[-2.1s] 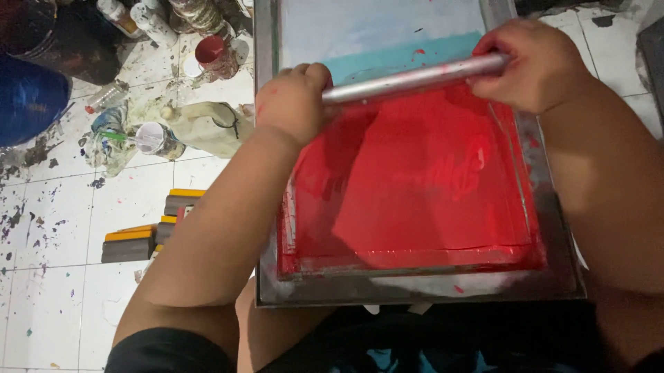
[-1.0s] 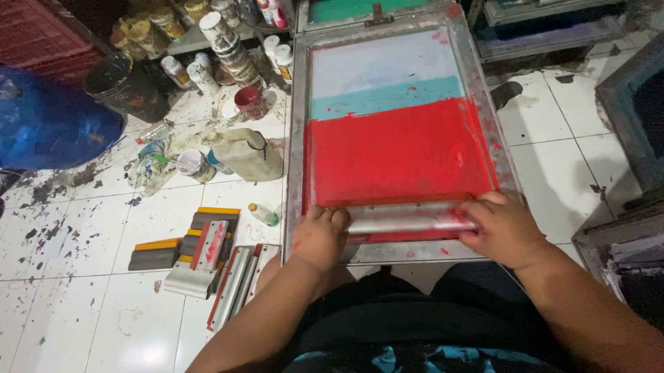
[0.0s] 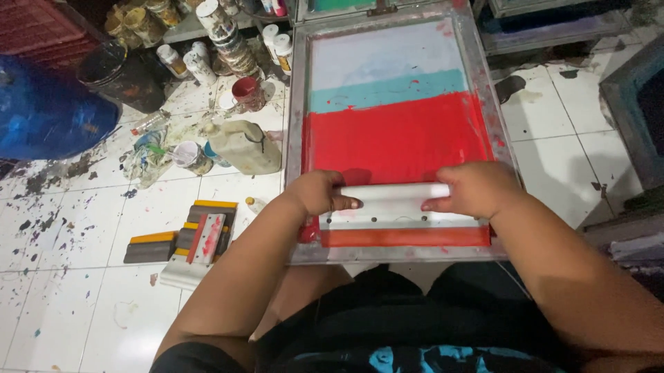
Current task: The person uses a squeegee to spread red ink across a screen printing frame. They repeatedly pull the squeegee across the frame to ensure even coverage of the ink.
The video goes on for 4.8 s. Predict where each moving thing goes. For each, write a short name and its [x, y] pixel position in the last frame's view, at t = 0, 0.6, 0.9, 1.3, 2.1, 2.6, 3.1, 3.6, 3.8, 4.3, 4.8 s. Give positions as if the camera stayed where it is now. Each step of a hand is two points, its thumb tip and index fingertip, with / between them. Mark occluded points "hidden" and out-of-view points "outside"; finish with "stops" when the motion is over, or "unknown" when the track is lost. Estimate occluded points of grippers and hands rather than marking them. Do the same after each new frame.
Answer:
silver squeegee with orange-red blade: [403, 212] [390, 143] [384, 102] [391, 141] [399, 205] [394, 193] [386, 130] [384, 112] [388, 124] [395, 182] [399, 222]
left hand: [359, 210]/[345, 190] [353, 141]/[339, 127] [347, 115]/[332, 101] [339, 163]/[344, 146] [354, 227]/[339, 216] [346, 190]/[344, 176] [343, 130]/[339, 118] [332, 127]/[342, 110] [337, 144]/[343, 131] [344, 206]/[346, 190] [347, 244]/[343, 231]
right hand: [425, 210]/[446, 189] [411, 136]/[427, 123] [424, 109]/[436, 88] [428, 160]/[428, 144] [446, 211]/[445, 193] [429, 183]/[429, 162] [423, 122]/[434, 107] [427, 127]/[424, 103] [428, 140]/[422, 124] [443, 199]/[436, 182] [449, 233]/[442, 215]

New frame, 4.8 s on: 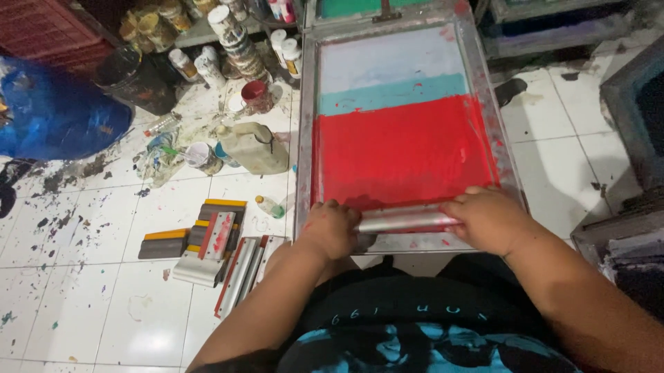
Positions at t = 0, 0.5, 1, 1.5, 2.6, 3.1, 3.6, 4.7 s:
silver squeegee with orange-red blade: [405, 219] [408, 231] [390, 148] [394, 121] [401, 220] [401, 159] [396, 122] [405, 204]
left hand: [356, 239]/[352, 227] [355, 245]/[349, 239] [344, 165]/[336, 152] [347, 127]/[352, 125] [347, 231]/[348, 225] [343, 167]/[349, 162] [347, 133]/[356, 126] [354, 217]/[350, 211]
right hand: [452, 229]/[445, 213] [456, 239]/[461, 228] [449, 155]/[443, 137] [434, 122]/[428, 119] [460, 230]/[450, 214] [461, 168]/[457, 154] [437, 133]/[435, 120] [458, 213]/[455, 200]

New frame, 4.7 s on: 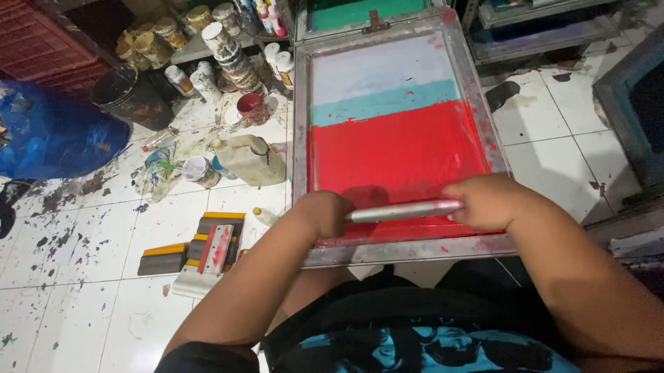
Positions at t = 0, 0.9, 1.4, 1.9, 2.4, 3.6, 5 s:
silver squeegee with orange-red blade: [399, 212] [404, 201] [394, 152] [386, 121] [391, 155] [395, 208] [367, 157]
left hand: [348, 227]/[344, 220] [354, 198]/[352, 188] [352, 159]/[342, 153] [338, 133]/[341, 125] [343, 168]/[342, 163] [342, 214]/[339, 201] [315, 165]/[316, 160]
right hand: [452, 220]/[449, 206] [443, 195]/[439, 187] [440, 150]/[436, 141] [428, 131]/[434, 120] [437, 165]/[440, 152] [443, 202]/[430, 182] [409, 161]/[410, 153]

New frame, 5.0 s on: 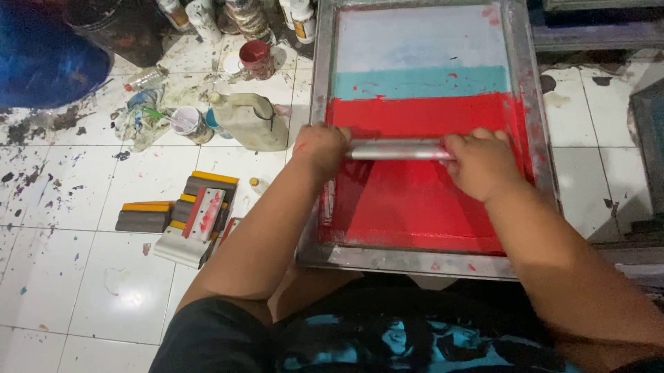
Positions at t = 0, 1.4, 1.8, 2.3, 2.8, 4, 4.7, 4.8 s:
silver squeegee with orange-red blade: [399, 149] [417, 239] [405, 221] [398, 168] [393, 99] [402, 243] [437, 228] [442, 206]
left hand: [336, 149]/[338, 143] [358, 256]/[348, 235] [343, 228]/[360, 198] [335, 170]/[335, 155] [334, 110]/[335, 96] [326, 247]/[330, 233] [360, 235]/[352, 222] [381, 220]/[358, 201]
right hand: [448, 163]/[450, 153] [469, 246]/[463, 215] [455, 233]/[437, 195] [446, 177]/[440, 144] [451, 110]/[447, 86] [464, 261]/[451, 235] [501, 247]/[490, 233] [507, 220]/[491, 201]

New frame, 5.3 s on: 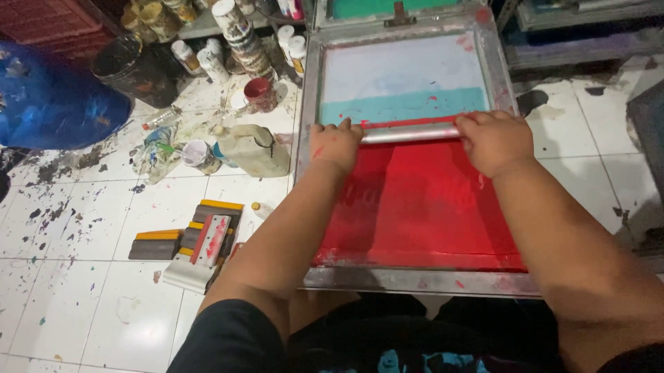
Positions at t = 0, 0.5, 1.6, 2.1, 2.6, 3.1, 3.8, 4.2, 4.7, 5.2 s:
silver squeegee with orange-red blade: [410, 131] [413, 172] [423, 251] [415, 221] [411, 152] [408, 129] [418, 216] [417, 256] [423, 242] [409, 232]
left hand: [346, 144]/[354, 132] [349, 186]/[355, 180] [348, 266]/[348, 242] [352, 222]/[342, 199] [352, 157]/[341, 143] [345, 135]/[344, 122] [349, 233]/[356, 212] [360, 276]/[353, 256] [341, 222]/[335, 200] [360, 235]/[344, 206]
right hand: [465, 141]/[459, 126] [467, 189]/[464, 169] [491, 253]/[491, 231] [472, 225]/[472, 182] [465, 152]/[469, 122] [466, 138]/[478, 120] [485, 238]/[475, 214] [495, 277]/[490, 261] [513, 217]/[523, 202] [454, 244]/[472, 193]

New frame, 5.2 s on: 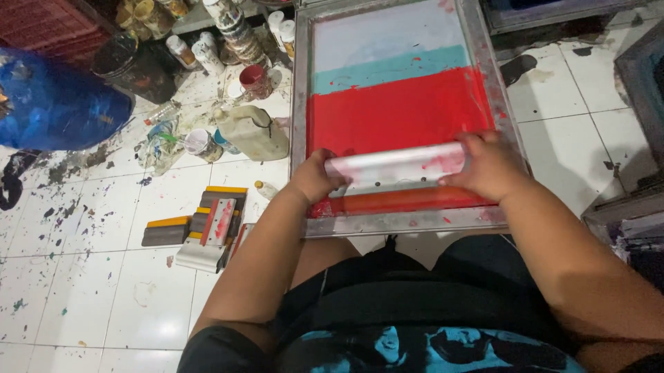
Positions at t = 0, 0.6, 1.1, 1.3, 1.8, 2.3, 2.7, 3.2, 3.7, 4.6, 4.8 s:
silver squeegee with orange-red blade: [398, 178] [399, 147] [394, 113] [392, 100] [390, 63] [388, 83] [391, 109] [397, 143] [403, 174] [400, 132] [397, 98]
left hand: [353, 184]/[338, 161] [352, 159]/[337, 131] [348, 127]/[333, 101] [348, 114]/[331, 89] [333, 79]/[328, 68] [327, 102]/[333, 98] [338, 136]/[336, 120] [340, 169]/[340, 155] [343, 198]/[345, 184] [326, 137]/[314, 108] [329, 102]/[315, 76]
right hand: [441, 185]/[456, 137] [444, 156]/[456, 111] [435, 124]/[450, 77] [432, 109]/[445, 60] [448, 59]/[455, 43] [440, 89]/[447, 79] [442, 114]/[446, 104] [454, 155]/[456, 139] [466, 189]/[464, 170] [467, 130]/[472, 95] [458, 81]/[470, 53]

